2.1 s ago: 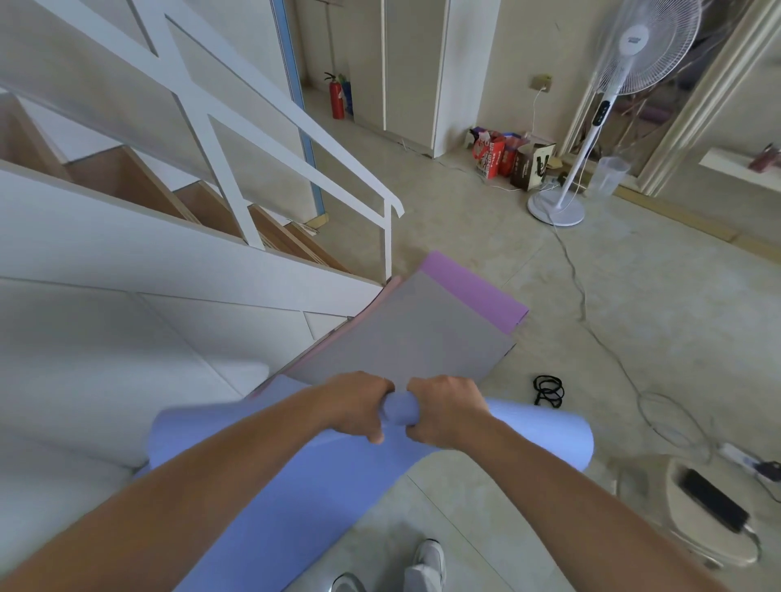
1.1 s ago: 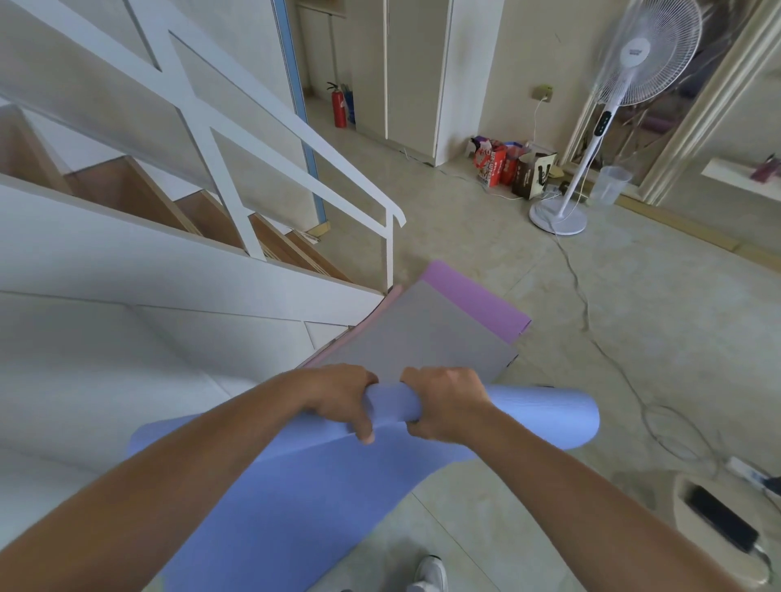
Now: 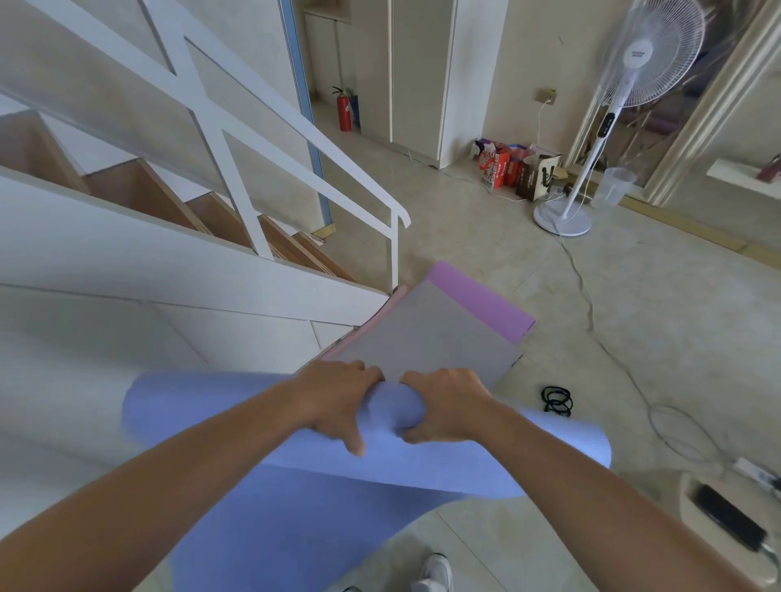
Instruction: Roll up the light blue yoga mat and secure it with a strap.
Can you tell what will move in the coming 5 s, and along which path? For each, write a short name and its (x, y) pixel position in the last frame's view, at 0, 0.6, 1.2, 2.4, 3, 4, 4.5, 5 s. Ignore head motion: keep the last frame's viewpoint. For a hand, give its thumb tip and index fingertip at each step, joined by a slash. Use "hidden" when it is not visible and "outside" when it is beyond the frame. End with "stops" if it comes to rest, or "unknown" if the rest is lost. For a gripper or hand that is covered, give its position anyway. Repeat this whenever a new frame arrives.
light blue yoga mat: (366, 458) (368, 451) (346, 441) (328, 437) (317, 437) (308, 439) (307, 436) (305, 422)
left hand: (358, 447)/(371, 391) (365, 427)/(376, 371) (349, 414)/(353, 357) (320, 419)/(334, 351) (307, 414)/(314, 362) (305, 415)/(319, 346) (303, 415)/(316, 333) (303, 428)/(306, 335)
right hand: (402, 434)/(403, 393) (409, 430)/(401, 381) (398, 408)/(394, 375) (373, 413)/(363, 362) (367, 417)/(351, 350) (357, 410)/(342, 351) (351, 407)/(337, 347) (358, 405)/(335, 343)

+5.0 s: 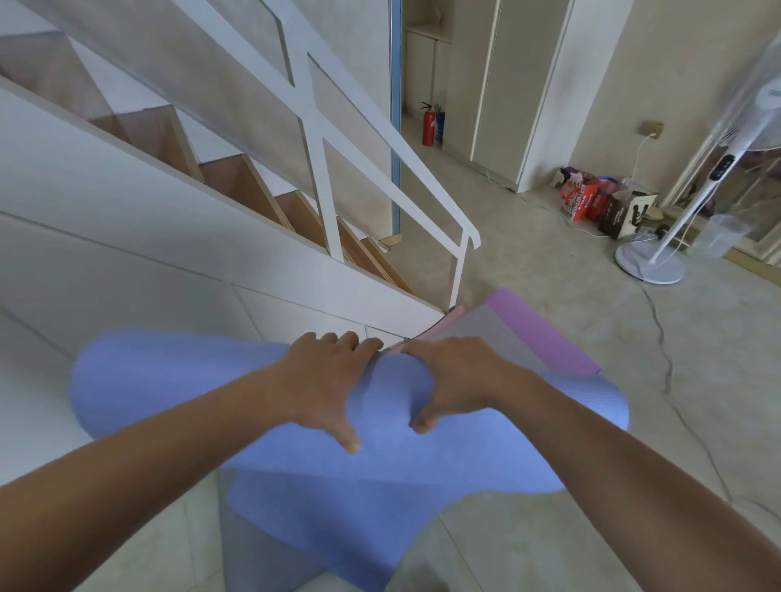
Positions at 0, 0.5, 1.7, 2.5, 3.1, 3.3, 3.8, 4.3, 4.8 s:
light blue yoga mat: (360, 433) (366, 446) (378, 438) (363, 425) (359, 410) (353, 414) (348, 421) (341, 429) (344, 431)
left hand: (357, 439)/(373, 346) (370, 443)/(375, 368) (379, 434)/(387, 337) (365, 410)/(376, 326) (365, 416)/(373, 306) (348, 408)/(359, 318) (354, 410)/(365, 313) (353, 396)/(354, 341) (338, 411)/(335, 349)
right hand: (415, 429)/(400, 360) (414, 421)/(397, 352) (433, 409)/(407, 341) (427, 387)/(403, 330) (422, 378)/(394, 318) (413, 382)/(386, 321) (404, 386)/(382, 320) (395, 402)/(366, 321) (404, 422)/(356, 317)

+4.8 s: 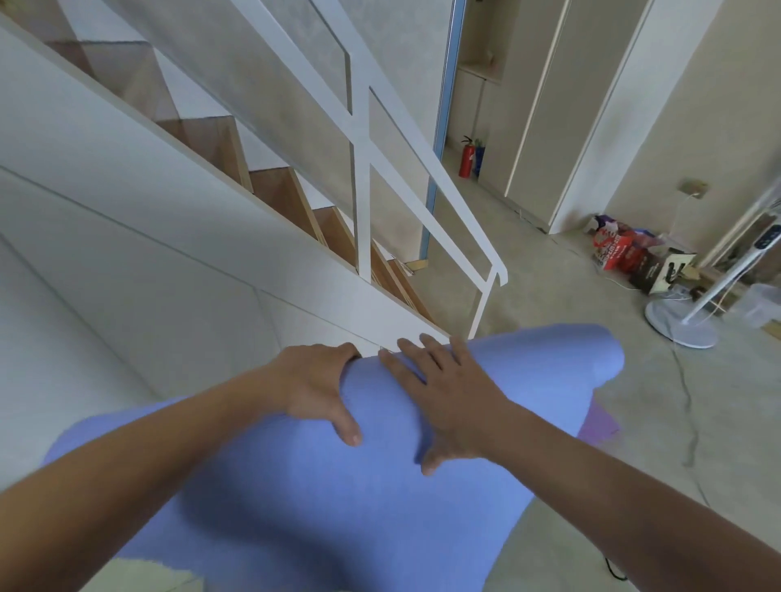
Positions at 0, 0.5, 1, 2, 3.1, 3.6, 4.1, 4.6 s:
light blue yoga mat: (360, 464) (358, 458) (352, 442) (334, 442) (329, 422) (345, 420) (355, 390) (360, 405)
left hand: (358, 443)/(361, 377) (363, 436)/(379, 347) (366, 450)/(395, 328) (352, 422)/(359, 353) (358, 432)/(387, 326) (378, 403)/(377, 352) (350, 417)/(389, 322) (376, 417)/(382, 350)
right hand: (421, 464)/(387, 348) (423, 429)/(399, 353) (422, 425)/(403, 350) (403, 440)/(381, 331) (409, 413)/(401, 341) (416, 428)/(392, 325) (414, 405)/(403, 345) (413, 427)/(397, 335)

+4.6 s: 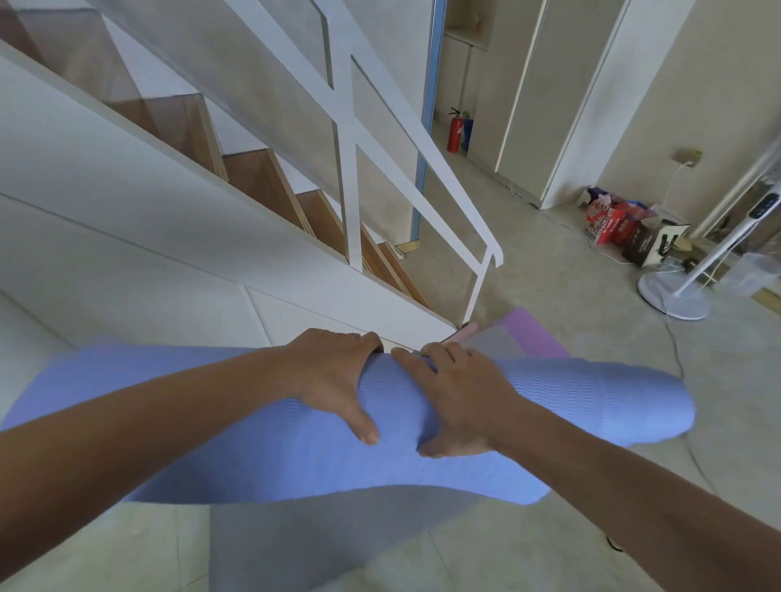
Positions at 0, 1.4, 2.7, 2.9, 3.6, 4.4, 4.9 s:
light blue yoga mat: (360, 425) (292, 274) (364, 376) (361, 386) (360, 391) stops
left hand: (379, 441)/(381, 359) (332, 292)/(300, 269) (365, 365)/(356, 359) (351, 383)/(349, 378) (357, 382)/(354, 386) (335, 384)/(349, 391) (316, 412)/(327, 416)
right hand: (419, 445)/(398, 344) (332, 285)/(340, 280) (358, 364)/(374, 367) (364, 366)/(374, 372) (358, 370)/(368, 358) (347, 403)/(353, 383) (354, 399)/(355, 382)

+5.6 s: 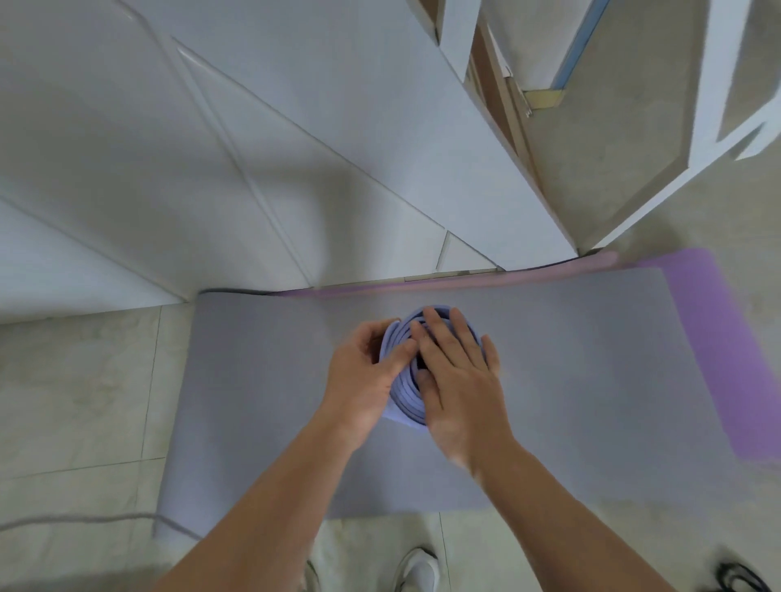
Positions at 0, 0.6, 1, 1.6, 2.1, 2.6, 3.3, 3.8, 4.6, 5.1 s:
light blue yoga mat: (425, 366) (536, 446) (582, 471) (514, 460) (527, 460) (532, 459) (532, 460) (604, 467) (589, 471) (596, 484)
black elastic loop strap: outside outside outside outside outside outside outside outside (677, 494) (660, 505)
left hand: (416, 344)/(405, 326) (633, 457)/(614, 450) (668, 526)/(686, 480) (605, 474)/(602, 468) (507, 465)/(514, 424) (521, 450)/(519, 426) (531, 492)/(551, 433) (579, 489)/(600, 442) (599, 506)/(591, 455) (664, 559)/(709, 530)
right hand: (428, 366)/(415, 321) (637, 462)/(639, 416) (700, 522)/(708, 499) (595, 535)/(608, 480) (597, 516)/(612, 486) (552, 465)/(569, 458) (586, 521)/(602, 463) (774, 590)/(780, 586) (706, 543)/(707, 541) (690, 555)/(685, 549)

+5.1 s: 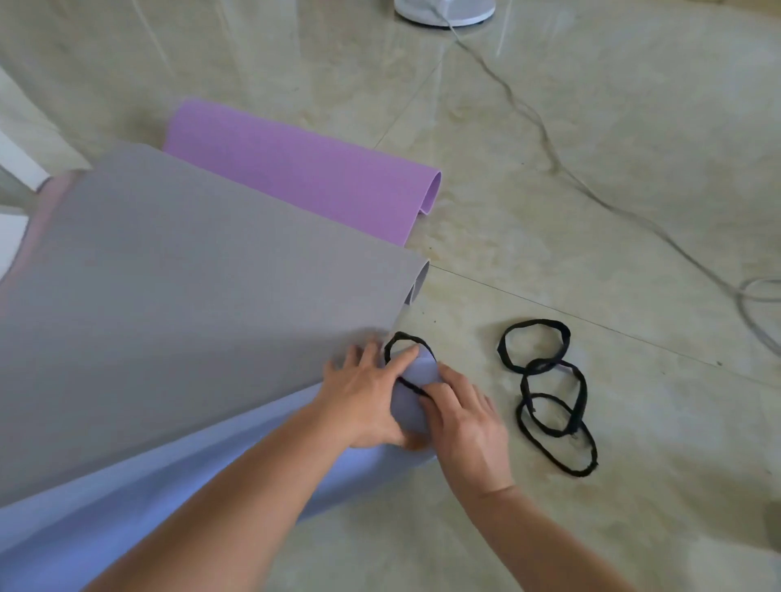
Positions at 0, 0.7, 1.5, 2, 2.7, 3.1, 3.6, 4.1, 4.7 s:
light blue yoga mat: (226, 482) outside hidden hidden hidden hidden hidden hidden hidden
black elastic loop strap: (411, 363) (57, 129) hidden hidden hidden hidden hidden hidden hidden
left hand: (422, 445)/(421, 340) (80, 305)/outside unknown
right hand: (432, 399)/(429, 395) outside unknown

